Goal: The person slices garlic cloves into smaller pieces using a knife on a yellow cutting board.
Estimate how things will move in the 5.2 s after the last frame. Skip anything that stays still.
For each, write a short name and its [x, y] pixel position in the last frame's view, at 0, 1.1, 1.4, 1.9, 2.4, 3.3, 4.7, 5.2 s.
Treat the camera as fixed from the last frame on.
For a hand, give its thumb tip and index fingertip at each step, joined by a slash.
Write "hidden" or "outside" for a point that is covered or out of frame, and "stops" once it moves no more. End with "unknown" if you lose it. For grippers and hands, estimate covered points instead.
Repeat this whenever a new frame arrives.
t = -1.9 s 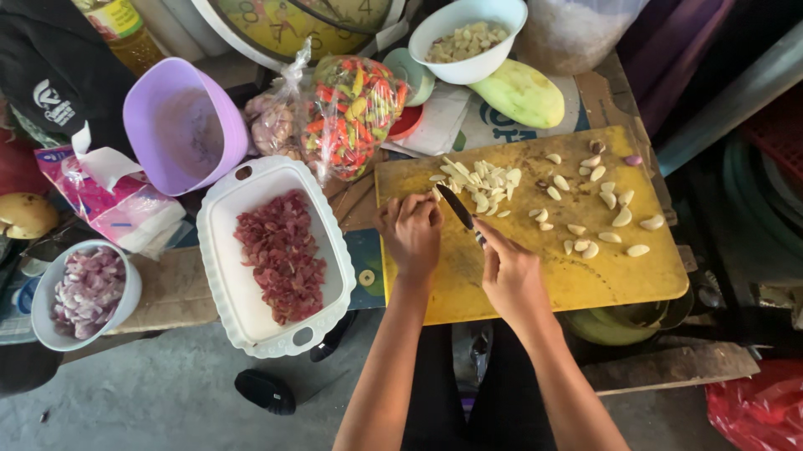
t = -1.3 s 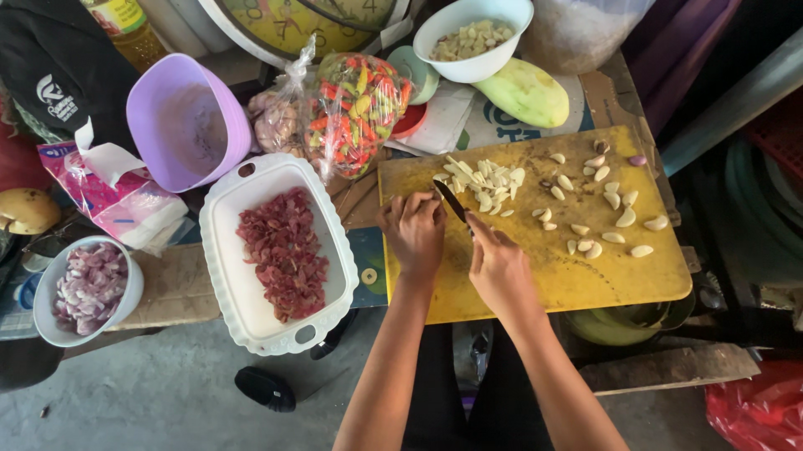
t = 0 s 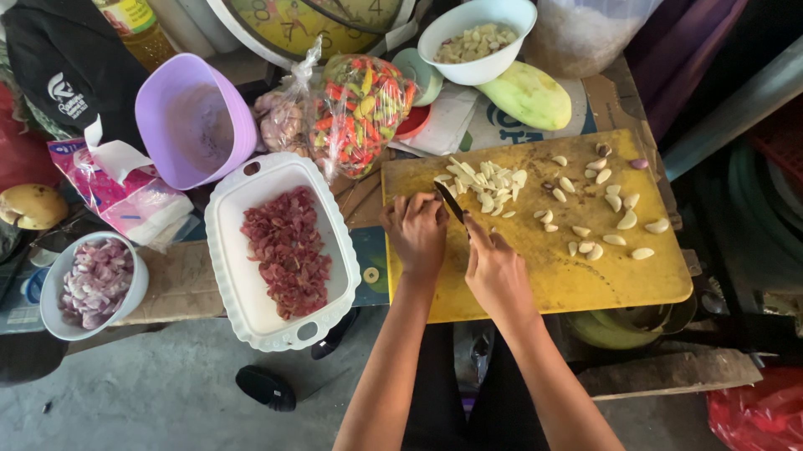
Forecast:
small dark-bladed knife: [459, 217] [605, 234] [661, 227] [691, 169] [655, 154] [651, 164] [476, 219] [483, 223]
peeled garlic clove: hidden hidden hidden hidden hidden [594, 158] [429, 223] [435, 212]
bunch of whole garlic cloves: [597, 207] [597, 207] [612, 215] [604, 204] [581, 205] [566, 201] stops
left hand: [438, 208]/[438, 207] [505, 190]/[503, 164] [598, 224]/[605, 206] [593, 228]/[581, 164] [563, 195]/[572, 170] [587, 164]/[585, 155] [432, 222]/[427, 211] [432, 223]/[431, 202]
right hand: [474, 241]/[468, 215] [623, 269]/[616, 238] [671, 255]/[673, 226] [679, 202]/[690, 181] [659, 182]/[666, 160] [656, 191]/[658, 166] [496, 248]/[485, 218] [506, 253]/[491, 222]

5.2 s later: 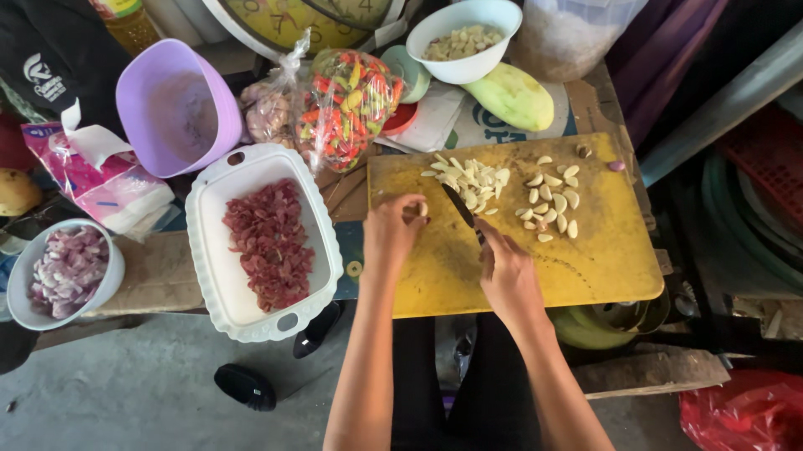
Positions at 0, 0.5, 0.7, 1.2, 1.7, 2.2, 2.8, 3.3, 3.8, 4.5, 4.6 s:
small dark-bladed knife: [469, 219] [449, 208] [446, 205] [442, 200] [453, 209] stops
peeled garlic clove: [423, 209] [422, 184] stops
left hand: [420, 219]/[419, 199] [418, 193]/[418, 185] [421, 193]/[419, 189] [425, 190]/[421, 197] [425, 194]/[421, 195] stops
right hand: [492, 249]/[478, 219] [463, 232]/[458, 208] [457, 230]/[452, 205] [456, 224]/[449, 199] [471, 239]/[464, 211] [458, 228]/[452, 202] [462, 233]/[451, 212] [467, 227]/[458, 204] [462, 226]/[454, 204] [468, 234]/[459, 208] [466, 233]/[456, 206]

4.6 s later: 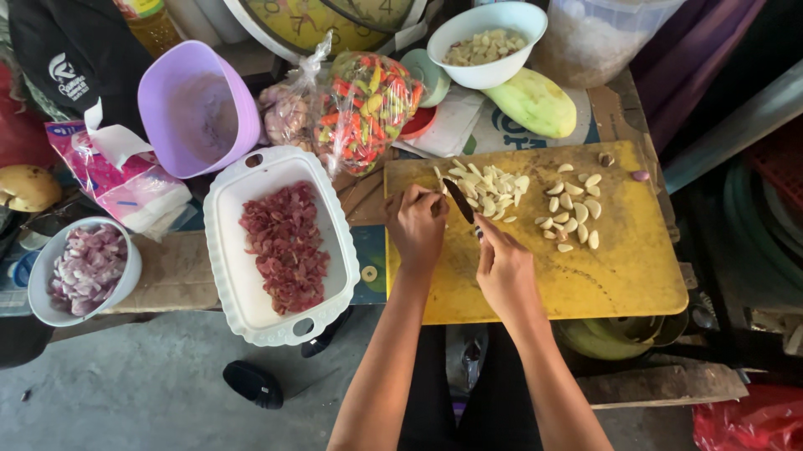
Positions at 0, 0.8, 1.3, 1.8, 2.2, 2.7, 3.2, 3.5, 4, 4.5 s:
small dark-bladed knife: [470, 215] [469, 227] [468, 215] [462, 211] [475, 226] [470, 216] [482, 239] [560, 236] [624, 232] [606, 228]
peeled garlic clove: hidden hidden hidden hidden hidden hidden hidden hidden [556, 178] [532, 178]
left hand: [441, 199]/[438, 198] [441, 199]/[438, 202] [441, 201]/[438, 203] [441, 199]/[439, 201] [441, 199]/[439, 201] [442, 198]/[440, 204] [442, 195]/[439, 198] [455, 191]/[461, 169] [555, 185]/[552, 184] [534, 187]/[528, 179]
right hand: [488, 240]/[479, 212] [488, 252]/[475, 228] [484, 238]/[477, 210] [478, 232]/[470, 207] [494, 250]/[484, 226] [487, 236]/[478, 212] [501, 257]/[492, 235] [580, 265]/[574, 238] [638, 263]/[637, 236] [619, 260]/[618, 230]

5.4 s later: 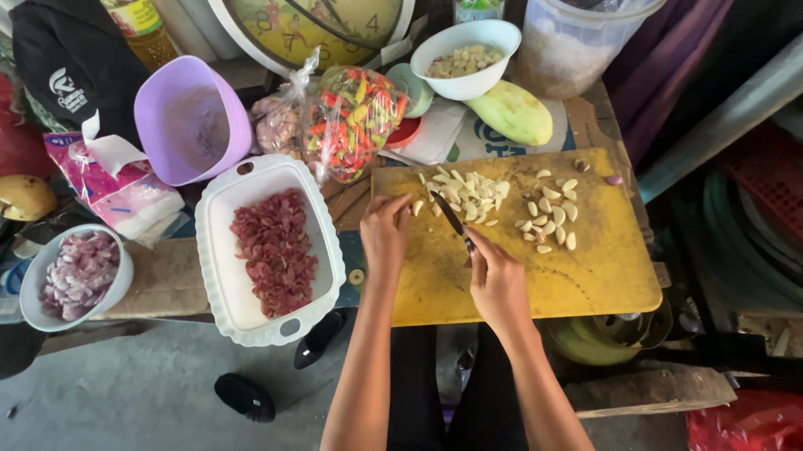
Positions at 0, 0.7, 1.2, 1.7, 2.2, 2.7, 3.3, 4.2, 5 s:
small dark-bladed knife: [458, 228] [448, 225] [453, 222] [457, 227] [447, 224] [465, 244] [457, 226] [473, 228] [453, 221]
left hand: [405, 208]/[406, 195] [422, 213]/[420, 207] [419, 218]/[427, 202] [423, 217]/[425, 202] [425, 216]/[425, 210] stops
right hand: [474, 249]/[467, 226] [461, 247]/[455, 225] [467, 244]/[460, 221] [472, 251]/[465, 227] [462, 245]/[455, 224] [483, 269]/[470, 247] [473, 243]/[463, 223] [493, 245]/[481, 224] [469, 236]/[459, 214]

